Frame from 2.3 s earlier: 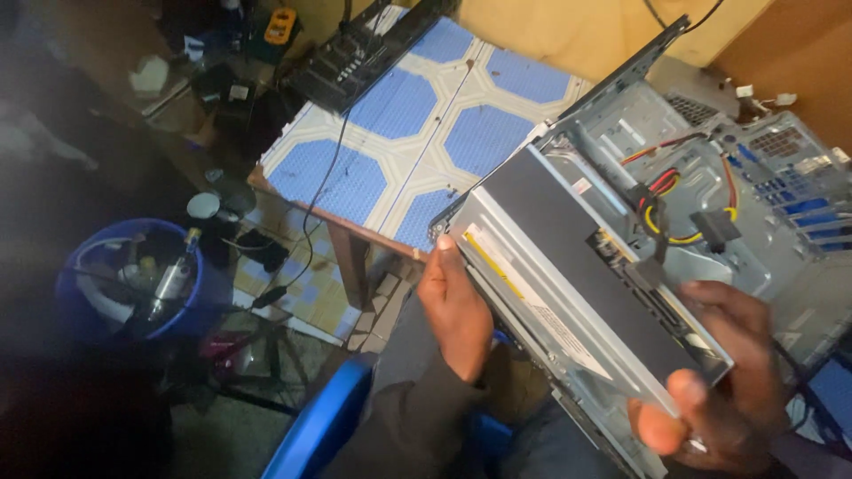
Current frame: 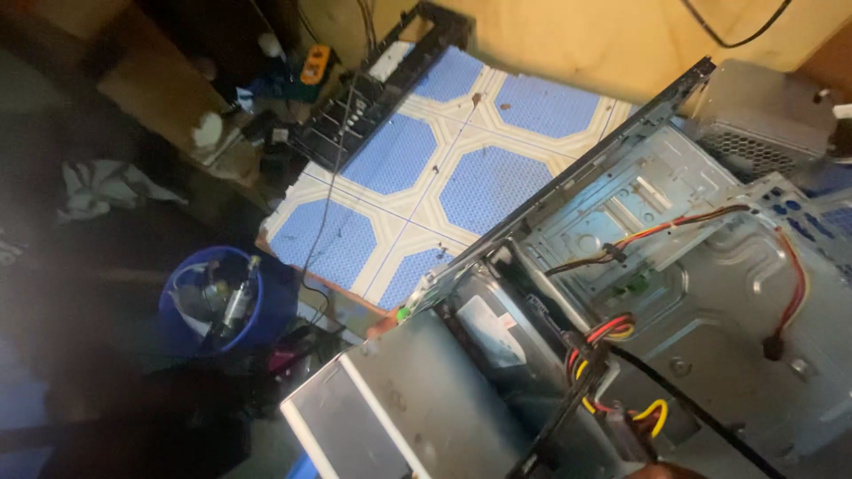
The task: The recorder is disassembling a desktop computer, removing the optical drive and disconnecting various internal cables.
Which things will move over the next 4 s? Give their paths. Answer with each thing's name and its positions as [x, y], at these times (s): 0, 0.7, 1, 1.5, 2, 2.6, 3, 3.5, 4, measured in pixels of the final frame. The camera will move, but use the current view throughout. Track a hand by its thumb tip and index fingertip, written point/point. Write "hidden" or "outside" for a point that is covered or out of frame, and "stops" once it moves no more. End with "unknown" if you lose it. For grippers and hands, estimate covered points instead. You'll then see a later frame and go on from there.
open metal computer case: [652, 319] [730, 388] [753, 396] [754, 375] [759, 447] [766, 386] [703, 370] [711, 379] [703, 358]
grey optical drive: [393, 412] [515, 366] [543, 369] [545, 329] [548, 350] [584, 340] [574, 377] [564, 369] [671, 440]
left hand: [402, 317]/[420, 310] [412, 287]/[453, 268] [421, 291]/[469, 274] [420, 296]/[472, 274] [430, 322]/[479, 304] [435, 403]/[489, 368] [424, 413]/[478, 389] [406, 431]/[446, 410] [429, 450]/[494, 415]

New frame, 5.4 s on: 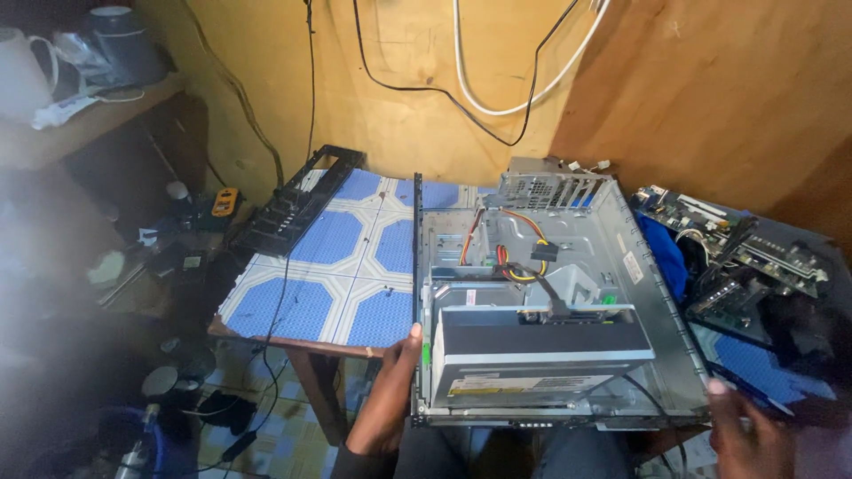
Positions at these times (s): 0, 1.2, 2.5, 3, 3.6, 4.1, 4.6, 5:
open metal computer case: [546, 293] [442, 279] [474, 264] [468, 271] [468, 273] [468, 281] [477, 282] [477, 282]
grey optical drive: [539, 353] [434, 309] [604, 271] [597, 276] [587, 277] [598, 281] stops
clear-handled screwdriver: hidden [629, 266] [611, 404] [606, 402] [600, 400] outside [565, 450] [553, 437]
left hand: [411, 329]/[415, 340] [381, 403]/[360, 384] [505, 336]/[434, 287] [537, 335]/[527, 291] [529, 324]/[525, 303] [540, 352]/[532, 296] [536, 431]/[562, 457] [548, 401]/[573, 411]
right hand: [711, 390]/[712, 408] [598, 266]/[588, 255] [568, 378]/[599, 341] [566, 376]/[599, 334] [569, 367]/[593, 331] outside/[616, 473] [535, 466]/[552, 445] [539, 477]/[541, 438]

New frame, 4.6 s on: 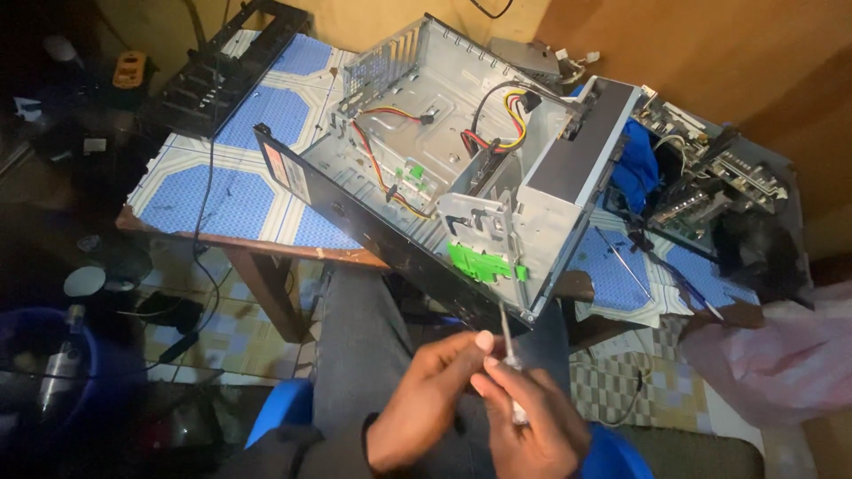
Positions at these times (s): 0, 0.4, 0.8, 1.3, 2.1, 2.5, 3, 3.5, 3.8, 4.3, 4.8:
clear-handled screwdriver: [511, 362] [499, 348] [497, 347] [491, 353] [488, 341] [487, 343] [486, 349] [473, 355] [469, 341] [459, 329] [474, 324]
left hand: [482, 343]/[506, 367] [499, 313]/[523, 323] [499, 312]/[524, 322] [497, 309]/[521, 324] [504, 332]/[494, 365] [497, 332]/[493, 362] [478, 319]/[506, 348] [481, 327]/[498, 338] [482, 337]/[496, 338] [485, 331]/[493, 330] [474, 329]/[496, 341]
right hand: [477, 375]/[498, 358] [480, 387]/[486, 349] [466, 393]/[487, 351] [504, 386]/[452, 380] unknown

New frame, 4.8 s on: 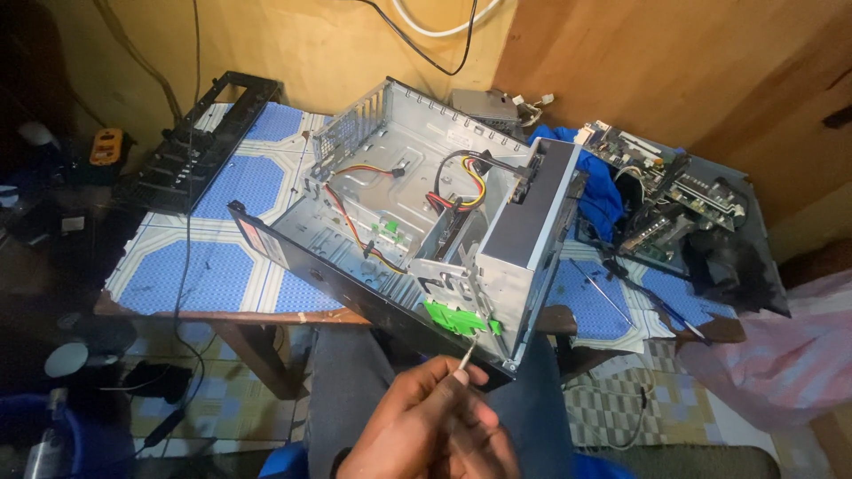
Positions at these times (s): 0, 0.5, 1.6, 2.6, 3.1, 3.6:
clear-handled screwdriver: [463, 365] [471, 357] [461, 402] [459, 399] [463, 398] [462, 406]
left hand: [461, 372]/[483, 380] [469, 363]/[485, 368] [471, 368]/[486, 384] [476, 370]/[481, 348] [481, 380]/[484, 354] [473, 369]/[492, 359]
right hand: [452, 425]/[450, 390] [458, 418]/[433, 392] [472, 434]/[434, 421] [455, 438]/[434, 412] [444, 433]/[443, 428] [459, 430]/[442, 444]

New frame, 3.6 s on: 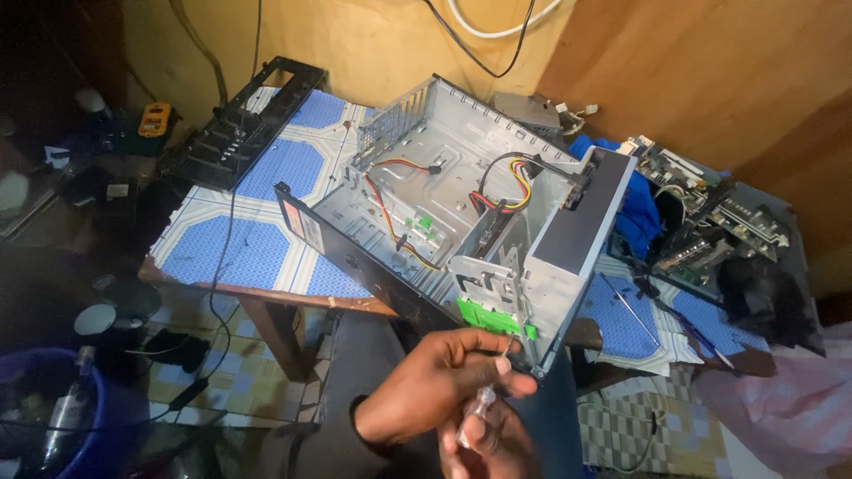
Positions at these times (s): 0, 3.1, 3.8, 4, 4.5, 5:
clear-handled screwdriver: [485, 399] [490, 391] [499, 407] [513, 420] [534, 414] [532, 409]
left hand: [502, 363]/[519, 356] [497, 349]/[506, 348] [506, 344]/[510, 349] [492, 337]/[508, 346] [497, 336]/[503, 338] [496, 339]/[490, 332]
right hand: [479, 423]/[458, 435] [467, 418]/[460, 367] [483, 434]/[478, 412] [495, 445]/[499, 445] [516, 441]/[513, 438] [514, 438]/[511, 436]

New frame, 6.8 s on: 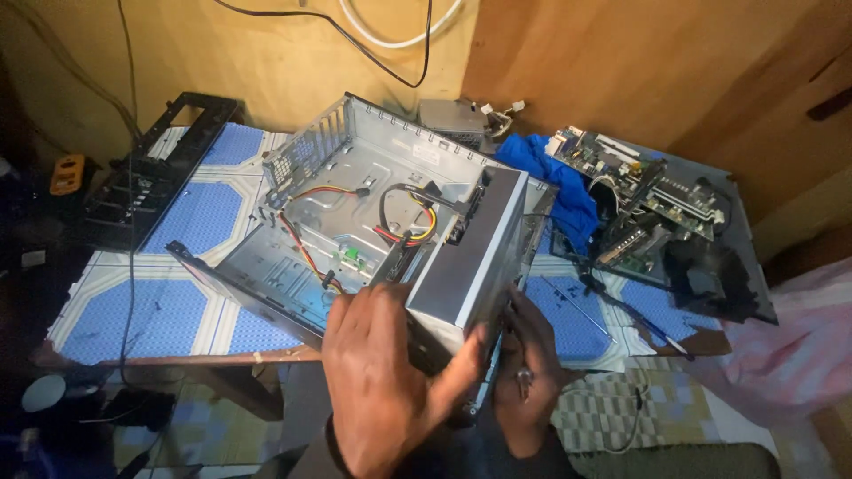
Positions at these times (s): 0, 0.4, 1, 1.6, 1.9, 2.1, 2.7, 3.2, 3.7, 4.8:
grey optical drive: [469, 259] [459, 256] [451, 258] [446, 257] [455, 253] [467, 261] [469, 260] [475, 254] [458, 263] [440, 327]
clear-handled screwdriver: [524, 381] [523, 376] [523, 373] [550, 228] [547, 215] [552, 219] [538, 222] [539, 223] [570, 282] [542, 296]
left hand: [479, 335]/[411, 305] [459, 313]/[399, 276] [436, 294]/[379, 272] [442, 312]/[393, 281] [419, 347]/[395, 304] [422, 346]/[407, 306] [420, 339]/[392, 326] [452, 398]/[332, 326] [451, 388]/[356, 337] [453, 385]/[355, 334]
right hand: [506, 333]/[512, 304] [512, 326]/[505, 300] [510, 324]/[503, 297] [513, 224]/[491, 210] [515, 236]/[496, 214] [517, 224]/[488, 201] [520, 225]/[494, 205] [517, 221]/[489, 200] [538, 235]/[527, 206] [505, 286]/[486, 273]

